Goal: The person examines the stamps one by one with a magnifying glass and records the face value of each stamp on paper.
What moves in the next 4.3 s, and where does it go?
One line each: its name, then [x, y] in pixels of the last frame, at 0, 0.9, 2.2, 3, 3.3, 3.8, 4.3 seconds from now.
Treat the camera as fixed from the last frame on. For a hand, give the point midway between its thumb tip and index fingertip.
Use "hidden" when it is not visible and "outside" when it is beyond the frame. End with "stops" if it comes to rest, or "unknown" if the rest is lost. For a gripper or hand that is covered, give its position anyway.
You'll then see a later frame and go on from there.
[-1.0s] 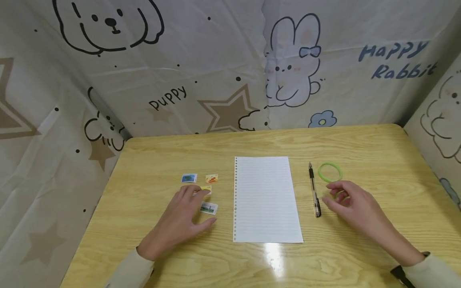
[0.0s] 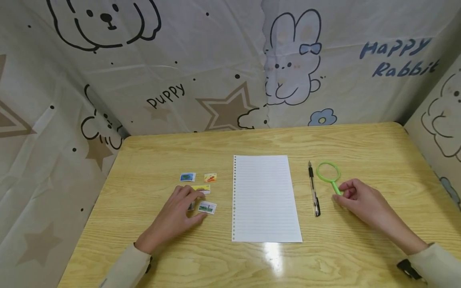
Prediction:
green magnifying glass: [332, 180] [332, 179] [315, 177] [291, 179] [279, 181] [262, 184] [252, 190]
right hand: [333, 192] [336, 192] [322, 191] [302, 193] [290, 193] [275, 196] [266, 200]

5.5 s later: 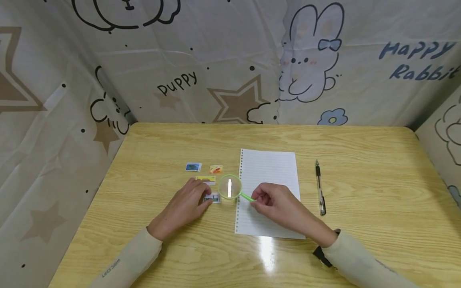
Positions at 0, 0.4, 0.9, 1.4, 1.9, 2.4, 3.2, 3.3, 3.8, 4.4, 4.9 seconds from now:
green magnifying glass: [238, 192] [236, 195] [231, 198] [231, 197] [230, 196] [243, 184] [269, 180] [273, 179] [292, 175] [319, 173] [337, 175]

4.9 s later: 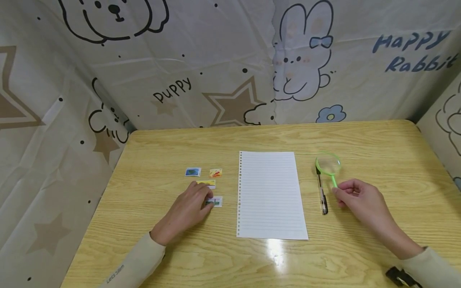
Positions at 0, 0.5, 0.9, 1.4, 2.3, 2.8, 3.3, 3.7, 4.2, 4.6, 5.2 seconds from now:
green magnifying glass: [331, 174] [340, 175] [344, 178] [344, 179] [341, 174] stops
left hand: [212, 200] [212, 201] [212, 201] [214, 199] [232, 195] [236, 195] [238, 195] [241, 193] stops
right hand: [331, 187] [338, 188] [343, 190] [343, 192] [349, 183] [337, 177] [322, 180] [318, 180] [317, 176] [317, 178] [313, 172]

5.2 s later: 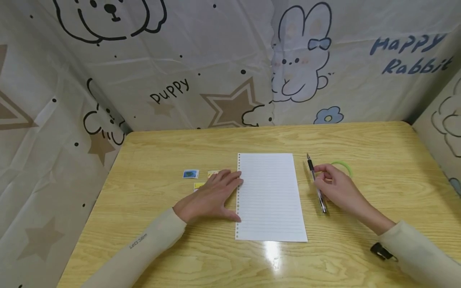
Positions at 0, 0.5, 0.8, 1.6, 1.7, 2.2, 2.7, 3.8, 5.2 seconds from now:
black and clear pen: [317, 183] [322, 175] [324, 158] [351, 162] [347, 160] [327, 162] [306, 157] [275, 150] [275, 149]
right hand: [311, 173] [315, 162] [317, 160] [321, 160] [317, 160] [300, 162] [283, 157] [257, 155] [258, 154]

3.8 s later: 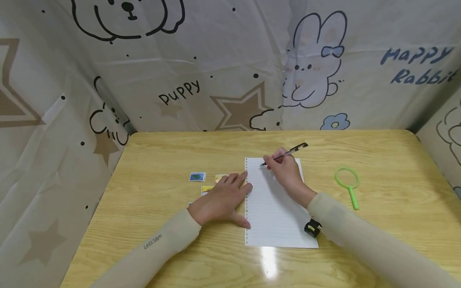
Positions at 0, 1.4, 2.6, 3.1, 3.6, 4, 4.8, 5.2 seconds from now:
black and clear pen: [285, 154] [284, 154] [287, 155] [288, 155] [289, 158] [292, 159] [310, 163] [320, 164]
right hand: [266, 158] [267, 158] [269, 157] [274, 152] [282, 154] [286, 153] [304, 159] [312, 165]

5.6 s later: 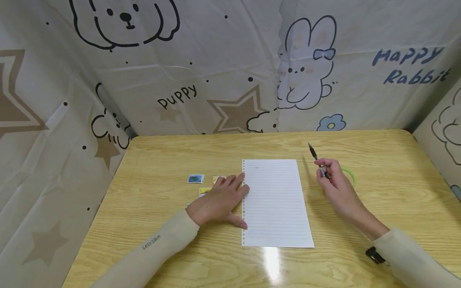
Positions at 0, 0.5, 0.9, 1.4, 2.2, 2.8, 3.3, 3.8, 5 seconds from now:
black and clear pen: [320, 164] [324, 172] [319, 178] [317, 184] stops
right hand: [314, 168] [312, 174] [307, 181] [305, 189] [306, 191] [309, 189] [311, 187] [321, 183] [343, 190]

